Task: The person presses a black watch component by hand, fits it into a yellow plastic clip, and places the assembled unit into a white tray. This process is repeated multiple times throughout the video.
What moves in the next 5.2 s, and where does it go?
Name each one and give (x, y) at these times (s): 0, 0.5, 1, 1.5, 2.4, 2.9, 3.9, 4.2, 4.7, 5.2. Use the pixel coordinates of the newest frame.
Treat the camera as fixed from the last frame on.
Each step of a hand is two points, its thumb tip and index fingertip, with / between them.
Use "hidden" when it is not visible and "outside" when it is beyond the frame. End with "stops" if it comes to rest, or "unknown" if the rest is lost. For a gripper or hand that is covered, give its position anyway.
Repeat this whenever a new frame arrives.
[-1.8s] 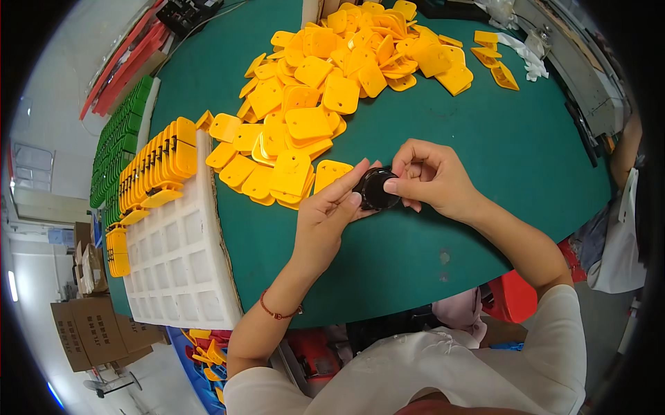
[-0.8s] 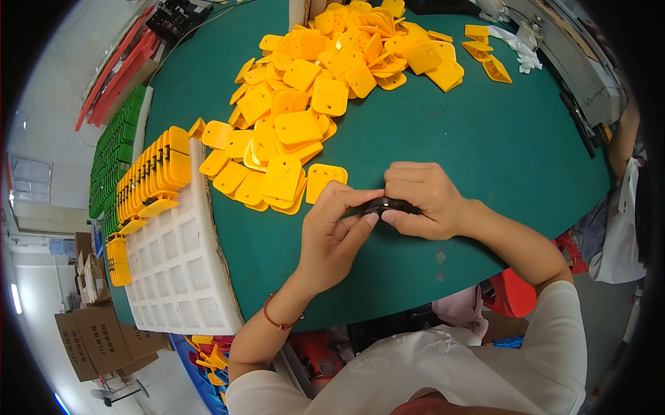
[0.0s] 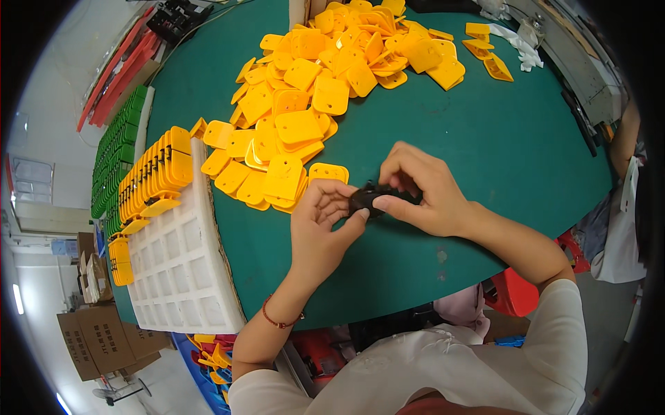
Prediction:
round black watch component: (371, 200) (372, 199) (376, 213) (377, 214) (361, 191) (363, 193) (339, 174) (342, 177) (330, 192) (365, 199)
yellow plastic clip: (449, 74) (449, 74) (449, 74) (449, 74) (445, 74) (446, 90) (385, 152) (371, 168) (331, 226) (355, 226)
yellow plastic clip: (424, 56) (424, 56) (424, 56) (424, 56) (424, 56) (424, 56) (424, 56) (424, 56) (410, 85) (391, 154)
left hand: (368, 215)/(359, 187) (367, 208)/(358, 190) (366, 219)/(355, 207) (367, 220)/(357, 210) (355, 198)/(344, 181) (356, 198)/(346, 180) (334, 189)/(318, 177) (343, 192)/(330, 179) (316, 190)/(324, 160) (374, 214)/(351, 180)
right hand: (380, 208)/(396, 191) (381, 206)/(387, 190) (385, 208)/(394, 208) (384, 210)/(395, 208) (452, 80)/(460, 70) (454, 94)/(459, 80) (405, 154)/(411, 145) (392, 172)/(395, 158) (424, 112)/(420, 91) (404, 147)/(395, 125)

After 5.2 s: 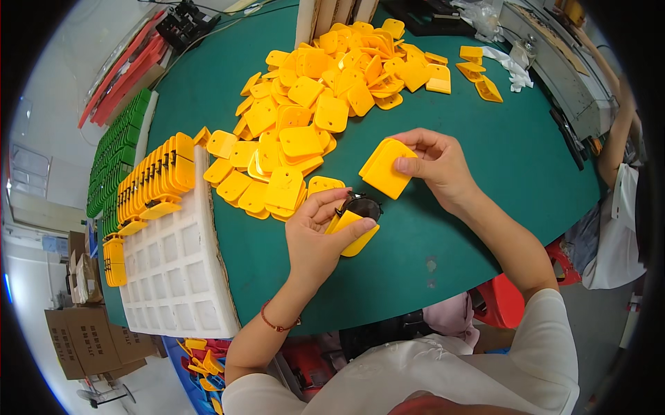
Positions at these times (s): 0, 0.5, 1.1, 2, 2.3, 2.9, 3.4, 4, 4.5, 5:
round black watch component: (361, 211) (350, 200) (350, 199) (345, 200) (320, 195) (113, 263) (115, 258) hidden hidden hidden
yellow plastic clip: (352, 234) (357, 230) (358, 232) (354, 232) (319, 231) (121, 280) (120, 269) (110, 278) stops
yellow plastic clip: (388, 168) (379, 189) (381, 190) (375, 190) (349, 186) (117, 254) (119, 249) (108, 254) stops
left hand: (369, 225)/(348, 193) (373, 219)/(351, 186) (375, 215)/(355, 185) (368, 216)/(350, 188) (334, 211)/(313, 184) (119, 264)/(110, 263) (123, 261)/(108, 260) (160, 184)/(137, 164) (498, 253)/(524, 231) (594, 311)/(620, 288)
right hand: (398, 164)/(391, 143) (383, 187)/(377, 165) (386, 187)/(382, 165) (381, 189)/(375, 165) (410, 179)/(374, 140) (403, 142)/(376, 136) (401, 147)/(380, 143) (383, 157)/(365, 153) (389, 128)/(365, 138) (408, 124)/(382, 135)

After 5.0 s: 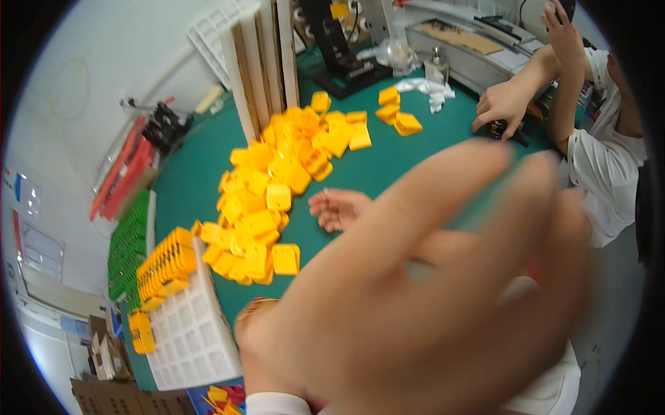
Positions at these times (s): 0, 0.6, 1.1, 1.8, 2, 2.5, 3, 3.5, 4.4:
round black watch component: (498, 129) (498, 129) (492, 146) (314, 208) (289, 242) (287, 252) (288, 245) (290, 248) (290, 250)
left hand: (478, 281)/(498, 247) (471, 317)/(482, 314) (491, 166)/(478, 140) (317, 220)/(308, 192) (300, 252)/(286, 225) (320, 266)/(298, 243) (293, 253)/(299, 233) (299, 255)/(304, 235) (304, 259)/(305, 237)
right hand: (332, 189)/(316, 202) (317, 202)/(308, 211) (310, 203)/(304, 208) (335, 185)/(321, 198) (315, 236)/(315, 231) (316, 244)/(319, 241) (321, 239)/(327, 235) (321, 244)/(327, 237) (323, 251)/(330, 241)

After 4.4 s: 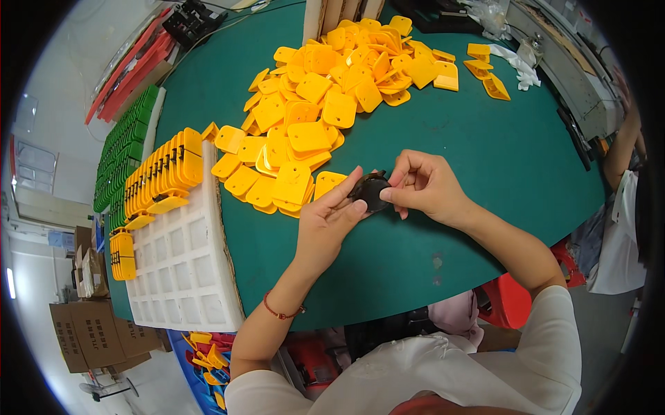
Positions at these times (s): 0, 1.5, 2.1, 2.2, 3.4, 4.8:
round black watch component: (372, 193) (377, 201) (385, 208) (385, 208) (379, 198) (361, 202)
yellow plastic clip: (446, 76) (446, 76) (446, 76) (446, 76) (446, 74) (430, 148)
left hand: (359, 201)/(362, 171) (377, 217)/(368, 192) (372, 213)/(367, 198) (372, 213)/(367, 199) (368, 196)/(366, 183) (361, 196)/(358, 178)
right hand: (387, 196)/(399, 186) (384, 207)/(395, 191) (388, 205)/(391, 202) (388, 205)/(390, 203) (441, 101)/(448, 70) (446, 158)/(438, 131)

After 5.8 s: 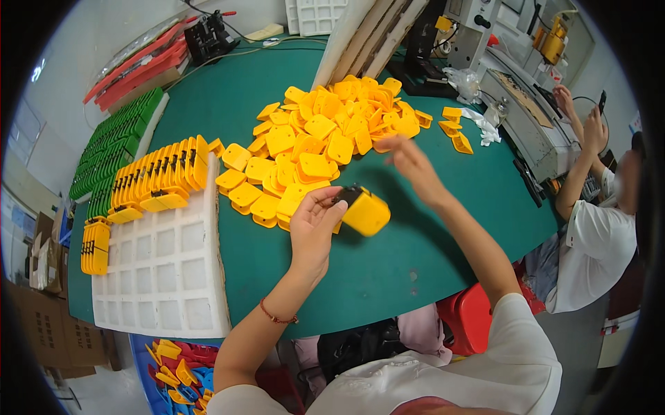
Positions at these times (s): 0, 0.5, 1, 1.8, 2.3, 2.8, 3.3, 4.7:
round black watch component: (350, 197) (362, 227) (363, 223) (358, 219) (361, 217) (358, 221) (358, 220) (96, 243)
yellow plastic clip: (367, 214) (353, 249) (355, 246) (357, 230) (370, 234) (370, 239) (369, 239) (107, 258)
yellow plastic clip: hidden hidden hidden (409, 184) (393, 213) (395, 217) (393, 215) (104, 235)
left hand: (344, 205)/(338, 191) (358, 221)/(362, 208) (361, 216)/(365, 208) (365, 230)/(350, 207) (376, 241)/(363, 213) (370, 245)/(358, 219) (372, 243)/(360, 219) (106, 247)/(93, 241)
right hand: (395, 156)/(383, 148) (347, 99)/(354, 84) (377, 147)/(374, 125) (402, 195)/(414, 182) (385, 203)/(407, 212) (383, 210)/(405, 215) (383, 210)/(403, 213) (400, 193)/(395, 178)

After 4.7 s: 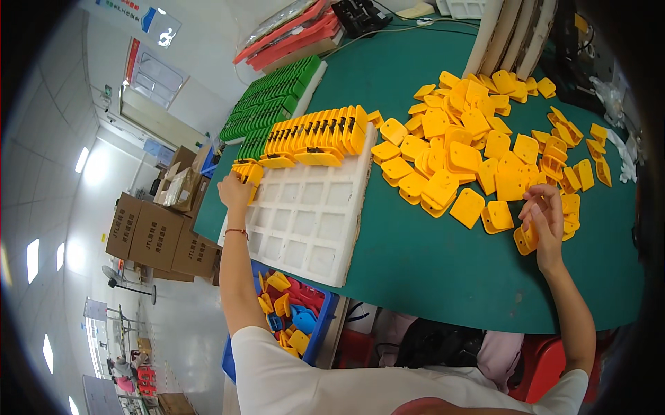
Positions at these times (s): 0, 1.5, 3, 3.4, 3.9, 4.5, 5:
yellow plastic clip: (250, 193) (234, 191) stops
round black watch component: (637, 234) (637, 234) (484, 228) (496, 219) (497, 228) stops
left hand: (251, 184)/(239, 177) (616, 251)/(626, 214) (491, 247)/(485, 200) (483, 219)/(490, 196) (485, 223)/(495, 206) stops
right hand: (535, 206)/(533, 189) (532, 176)/(512, 178) (507, 234)/(512, 221) (519, 221)/(521, 217) (514, 228)/(520, 226) stops

